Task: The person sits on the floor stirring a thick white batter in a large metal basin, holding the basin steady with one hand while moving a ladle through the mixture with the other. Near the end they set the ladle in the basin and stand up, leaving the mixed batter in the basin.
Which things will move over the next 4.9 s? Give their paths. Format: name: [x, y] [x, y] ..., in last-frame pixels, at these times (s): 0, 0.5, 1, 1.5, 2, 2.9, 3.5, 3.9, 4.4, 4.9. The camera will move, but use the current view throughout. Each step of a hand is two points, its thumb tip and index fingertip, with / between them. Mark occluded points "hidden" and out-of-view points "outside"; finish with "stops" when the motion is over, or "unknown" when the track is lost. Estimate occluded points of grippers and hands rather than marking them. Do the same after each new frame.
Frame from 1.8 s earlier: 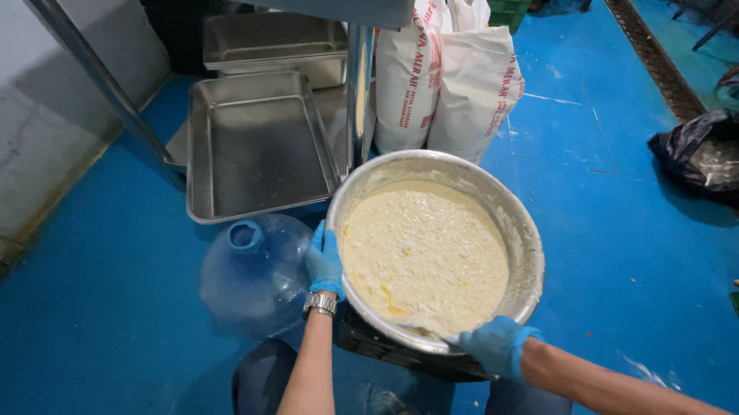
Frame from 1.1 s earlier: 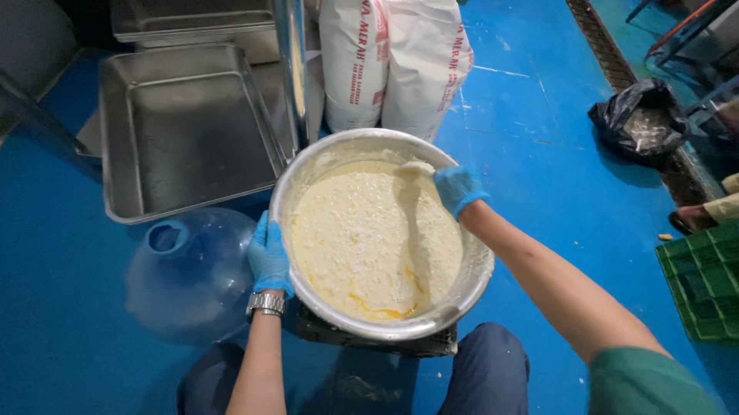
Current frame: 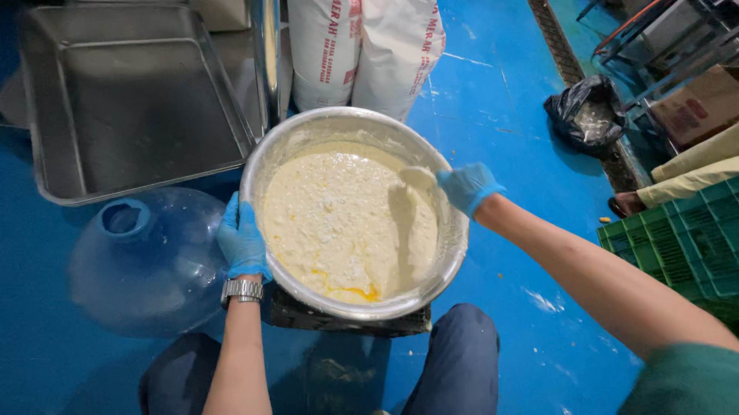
batter-coated metal ladle: [423, 178] [412, 185] [384, 260] [339, 252] [390, 160] [353, 265] [367, 160] [377, 173] [343, 238] [361, 236]
right hand: [448, 182]/[448, 183] [417, 192]/[424, 192] [392, 259]/[400, 259] [350, 250]/[354, 251] [399, 165]/[408, 169] [361, 267]/[374, 271] [379, 165]/[389, 169] [384, 178]/[397, 182] [357, 245]/[367, 245] [396, 241]/[407, 243]

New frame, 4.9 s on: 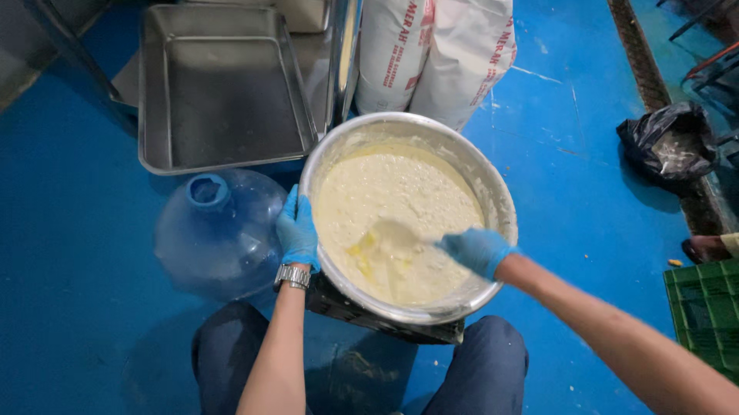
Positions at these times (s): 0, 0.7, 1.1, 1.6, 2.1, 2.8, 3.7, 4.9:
batter-coated metal ladle: [406, 237] [481, 264] [406, 283] [380, 174] [483, 236] [359, 235] [485, 252] [406, 165]
right hand: [440, 247]/[451, 251] [496, 271]/[499, 274] [419, 288]/[422, 288] [387, 181]/[400, 187] [494, 246]/[497, 248] [371, 241]/[384, 246] [500, 261]/[503, 261] [423, 166]/[423, 165]

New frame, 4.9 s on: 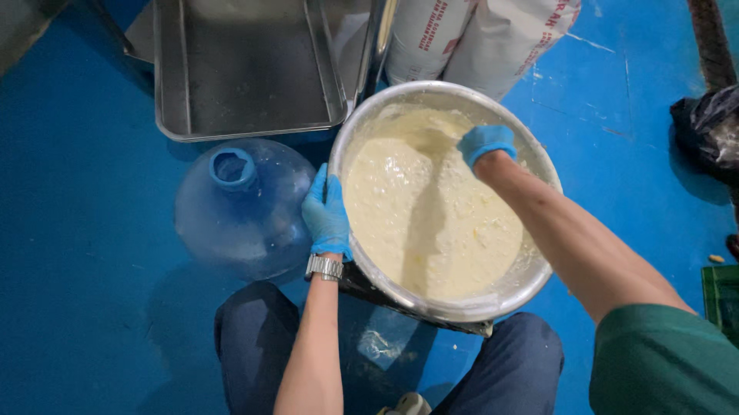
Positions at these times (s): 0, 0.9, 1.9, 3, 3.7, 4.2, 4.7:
batter-coated metal ladle: [448, 143] [504, 166] [457, 282] [369, 240] [363, 229] [444, 280] [425, 148]
right hand: [468, 145]/[467, 144] [529, 173]/[551, 190] [481, 285]/[486, 285] [395, 242]/[405, 244] [381, 253]/[382, 253] [476, 277]/[472, 274] [434, 162]/[439, 164]

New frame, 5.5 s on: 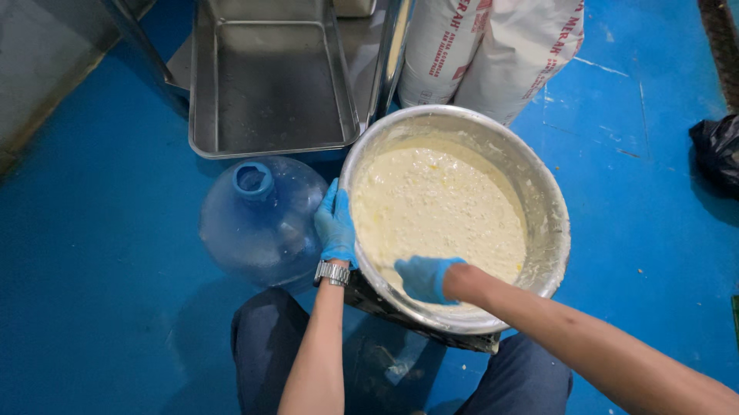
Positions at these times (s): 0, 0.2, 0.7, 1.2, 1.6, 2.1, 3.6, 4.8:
batter-coated metal ladle: [395, 274] [433, 301] [512, 222] [432, 173] [374, 195] [407, 286] [392, 273] [411, 221]
right hand: [407, 281]/[403, 276] [457, 306]/[451, 300] [527, 230]/[531, 246] [429, 178]/[433, 185] [378, 211]/[380, 213] [429, 295]/[427, 294] [407, 282]/[409, 282] [415, 205]/[421, 208]

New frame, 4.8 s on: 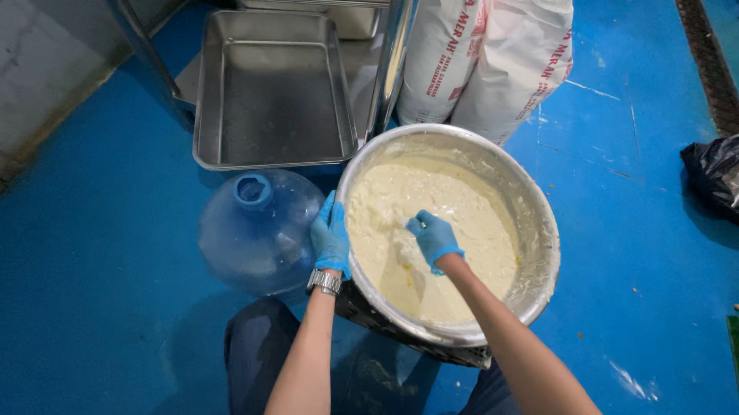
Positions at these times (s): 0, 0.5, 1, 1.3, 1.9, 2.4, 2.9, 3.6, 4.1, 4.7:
batter-coated metal ladle: [404, 234] [362, 254] [466, 267] [463, 245] [474, 229] [445, 224] [459, 247] [428, 244] [468, 258] [445, 218]
right hand: [408, 219]/[414, 222] [376, 286]/[380, 273] [483, 275]/[485, 272] [473, 254]/[478, 251] [472, 237]/[482, 236] [466, 228]/[473, 228] [466, 249]/[475, 249] [448, 243]/[456, 239] [470, 258]/[482, 255] [444, 221]/[455, 223]

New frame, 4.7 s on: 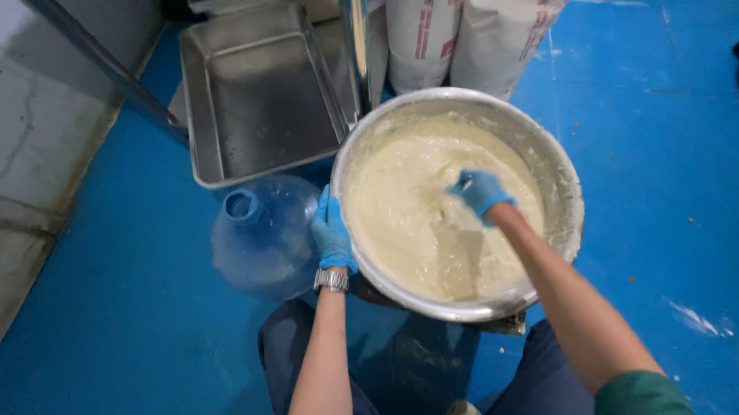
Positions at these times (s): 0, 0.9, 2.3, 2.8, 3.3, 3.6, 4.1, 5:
batter-coated metal ladle: [447, 188] [469, 177] [494, 164] [429, 123] [516, 169] [503, 158] [399, 181] [409, 138]
right hand: [447, 191]/[459, 190] [467, 163]/[482, 162] [516, 150]/[519, 154] [449, 125]/[453, 128] [536, 166]/[560, 174] [505, 159]/[526, 164] [411, 186]/[424, 193] [441, 143]/[444, 146]

